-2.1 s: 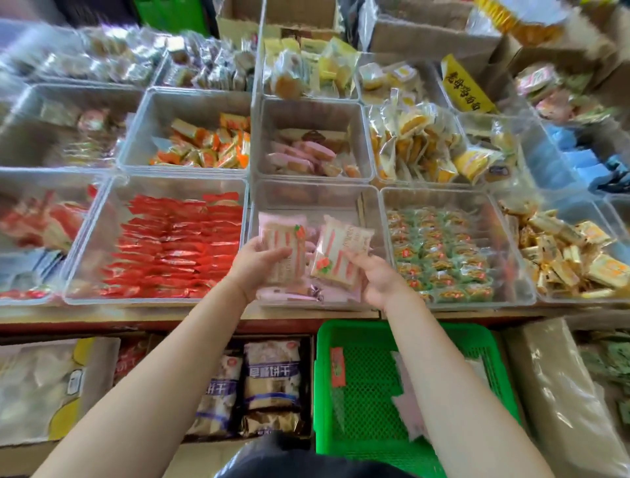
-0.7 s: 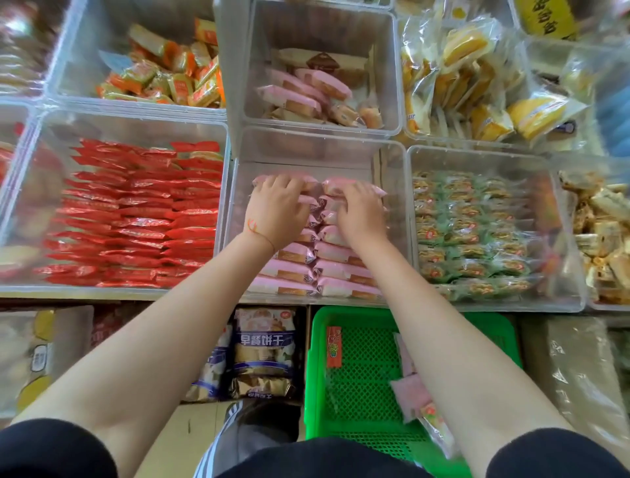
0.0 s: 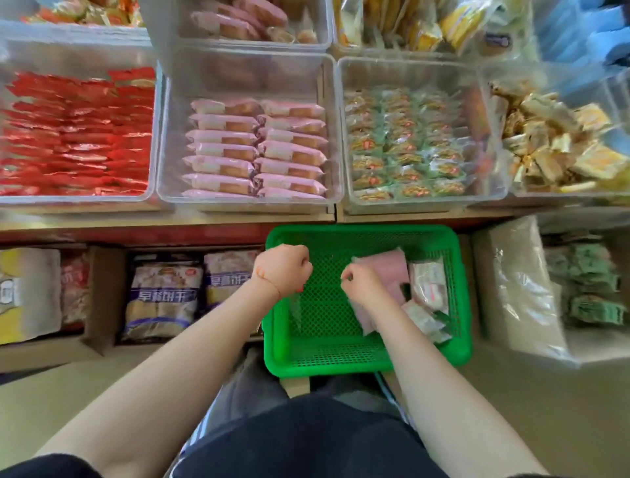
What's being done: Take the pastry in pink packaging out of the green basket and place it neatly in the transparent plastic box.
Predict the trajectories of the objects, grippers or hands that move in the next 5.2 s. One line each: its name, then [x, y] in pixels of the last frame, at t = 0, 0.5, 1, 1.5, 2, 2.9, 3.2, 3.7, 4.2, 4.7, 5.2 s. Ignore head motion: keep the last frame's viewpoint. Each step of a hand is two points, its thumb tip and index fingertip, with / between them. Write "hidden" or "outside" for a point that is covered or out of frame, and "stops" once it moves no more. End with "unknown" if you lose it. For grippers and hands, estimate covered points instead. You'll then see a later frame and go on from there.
pink-wrapped pastry packet: [421, 318] [404, 329] [407, 320] [393, 324] [406, 316] [353, 287] [283, 277] [201, 205] [195, 69] [236, 92] [239, 96]
pink-wrapped pastry packet: hidden hidden [439, 346] [404, 338] [398, 347] [404, 249] [332, 221] [263, 208] [277, 98] [286, 87] [285, 87]
left hand: [306, 259]/[304, 260] [367, 310]/[366, 313] [383, 291]/[398, 311] [384, 337]/[377, 310] [394, 296]/[398, 300] [341, 300]/[339, 273] [283, 277]/[296, 263] [215, 200]/[228, 192] [195, 75]/[188, 67] [228, 91]/[231, 82] [242, 94]/[232, 88]
right hand: [345, 283]/[342, 285] [396, 349]/[396, 312] [403, 332]/[390, 295] [401, 349]/[407, 323] [397, 358]/[411, 330] [419, 242]/[386, 244] [329, 226]/[333, 202] [267, 184]/[277, 183] [284, 97]/[286, 105] [302, 83]/[304, 92] [288, 95]/[285, 96]

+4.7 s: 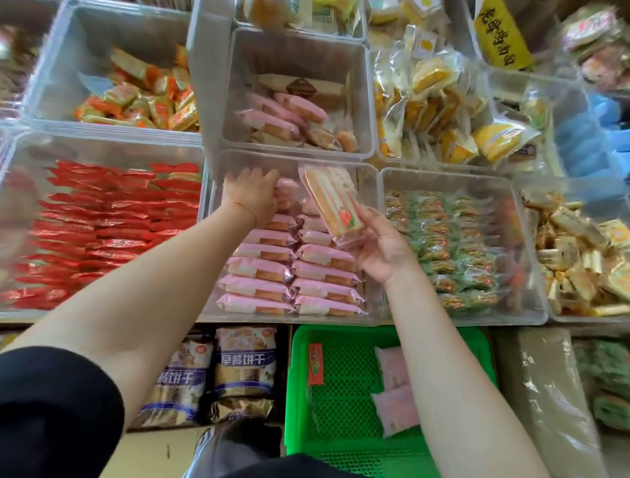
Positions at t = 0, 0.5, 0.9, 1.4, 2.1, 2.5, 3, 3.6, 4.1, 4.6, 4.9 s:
pink-wrapped pastry packet: [276, 189] [277, 190] [263, 186] [265, 179] [272, 185] stops
pink-wrapped pastry packet: [333, 202] [331, 199] [343, 179] [330, 186] [323, 190] [332, 190] stops
pink-wrapped pastry packet: [398, 409] [398, 409] [398, 409] [398, 409] [398, 409] [398, 409] [398, 409] [398, 409] [394, 408] [402, 407] [382, 387]
left hand: [270, 193]/[273, 180] [282, 192]/[271, 183] [261, 213]/[263, 217] [258, 200]/[265, 201] [262, 200]/[262, 191] [295, 221]/[284, 186] [284, 262]/[274, 230] [311, 349]/[299, 371] [364, 415]/[362, 425] [404, 420]/[410, 452] [403, 389]/[408, 391]
right hand: [355, 209]/[350, 206] [336, 214]/[330, 208] [339, 179]/[344, 172] [341, 190]/[333, 178] [338, 196]/[329, 184] [308, 210]/[314, 185] [297, 253]/[313, 222] [340, 348]/[333, 350] [413, 427]/[406, 382] [426, 417]/[424, 402] [416, 426]/[414, 412]

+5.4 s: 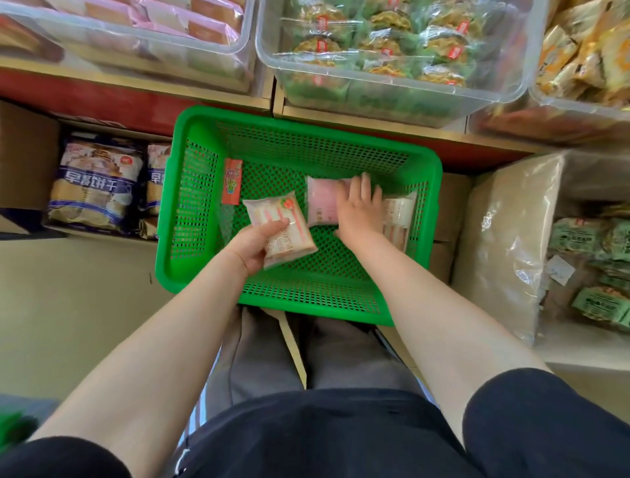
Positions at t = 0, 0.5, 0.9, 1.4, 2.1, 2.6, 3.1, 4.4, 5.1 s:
pink-wrapped pastry packet: [281, 229] [256, 219] [202, 164] outside outside outside outside outside outside
pink-wrapped pastry packet: [333, 201] [334, 195] [271, 144] outside outside outside outside stops
left hand: [289, 225]/[289, 223] [265, 215]/[268, 214] [213, 171]/[229, 167] outside outside outside outside outside [251, 168]/[266, 175]
right hand: [346, 223]/[346, 181] [321, 191]/[331, 184] [266, 133]/[257, 136] outside outside outside outside outside [325, 130]/[315, 145]

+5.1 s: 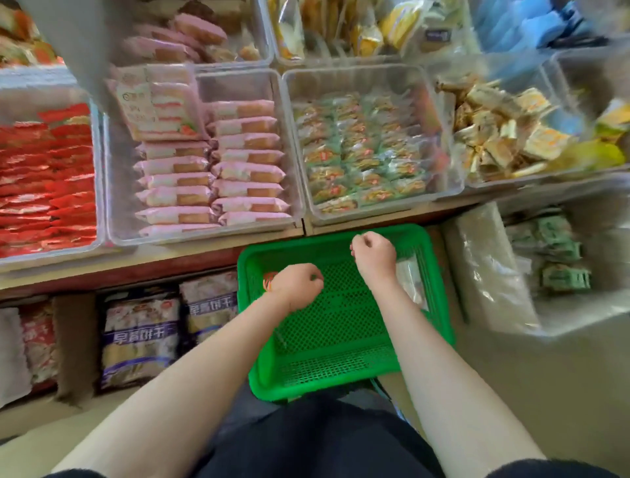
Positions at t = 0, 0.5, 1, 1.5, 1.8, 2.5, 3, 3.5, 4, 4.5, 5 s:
pink-wrapped pastry packet: [411, 282] [404, 274] [373, 302] [238, 280] [142, 249] [170, 119] [158, 131] [157, 127] [151, 124] [151, 127] [155, 124]
left hand: [318, 281]/[324, 281] [358, 294]/[359, 300] [358, 287]/[337, 270] [221, 266]/[223, 266] [115, 230]/[126, 229] [122, 181]/[92, 148] [121, 180]/[91, 148] [123, 179]/[89, 147] [141, 180]/[108, 134] [140, 168]/[97, 125] [141, 170]/[98, 125]
right hand: [358, 240]/[353, 250] [397, 280]/[411, 260] [365, 291]/[365, 286] [252, 255]/[258, 270] [152, 241]/[162, 239] [182, 132]/[198, 115] [180, 128]/[194, 114] [156, 161]/[128, 124] [127, 131]/[148, 63] [136, 148]/[125, 69] [124, 139]/[128, 91]

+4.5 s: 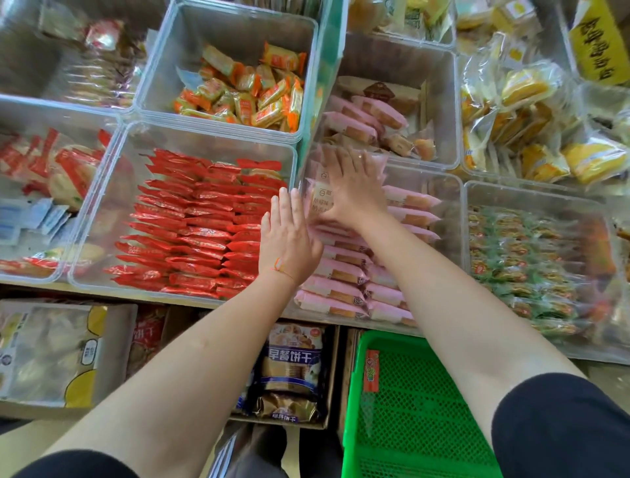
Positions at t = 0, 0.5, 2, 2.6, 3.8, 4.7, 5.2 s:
pink-wrapped pastry packet: [330, 200] [336, 199] [340, 205] [338, 210] stops
right hand: [311, 215]/[329, 147] [306, 206]/[326, 166] [309, 185]/[307, 192] [379, 166]/[375, 149] [382, 170]/[380, 173] [361, 196]/[364, 179] [303, 218]/[320, 171]

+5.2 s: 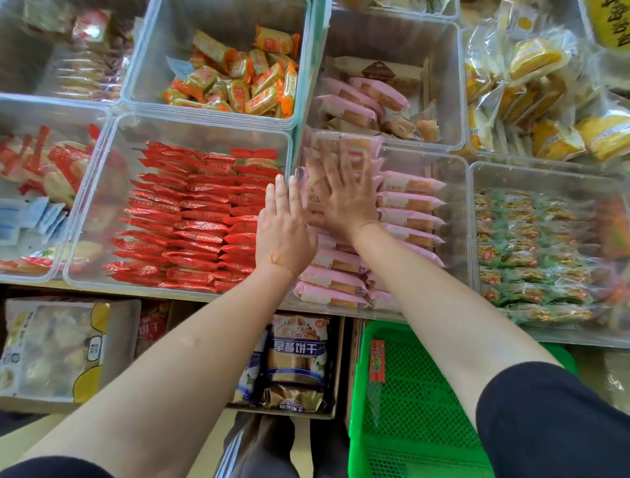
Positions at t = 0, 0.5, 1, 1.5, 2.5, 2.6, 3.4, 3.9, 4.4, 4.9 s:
left hand: [305, 224]/[289, 180] [328, 256]/[328, 240] [342, 260]/[326, 247] [337, 248]/[334, 236] [354, 266]/[344, 257] [345, 254]/[330, 258] [335, 282]/[330, 283] [336, 276]/[325, 275] [341, 280]/[330, 277] [345, 285]/[333, 279]
right hand: [300, 208]/[317, 158] [404, 257]/[404, 241] [419, 257]/[412, 241] [423, 268]/[410, 253] [435, 272]/[417, 251] [413, 283]/[411, 277] [437, 291]/[428, 300] [420, 279]/[404, 285] [422, 289]/[409, 294] [435, 296]/[421, 300]

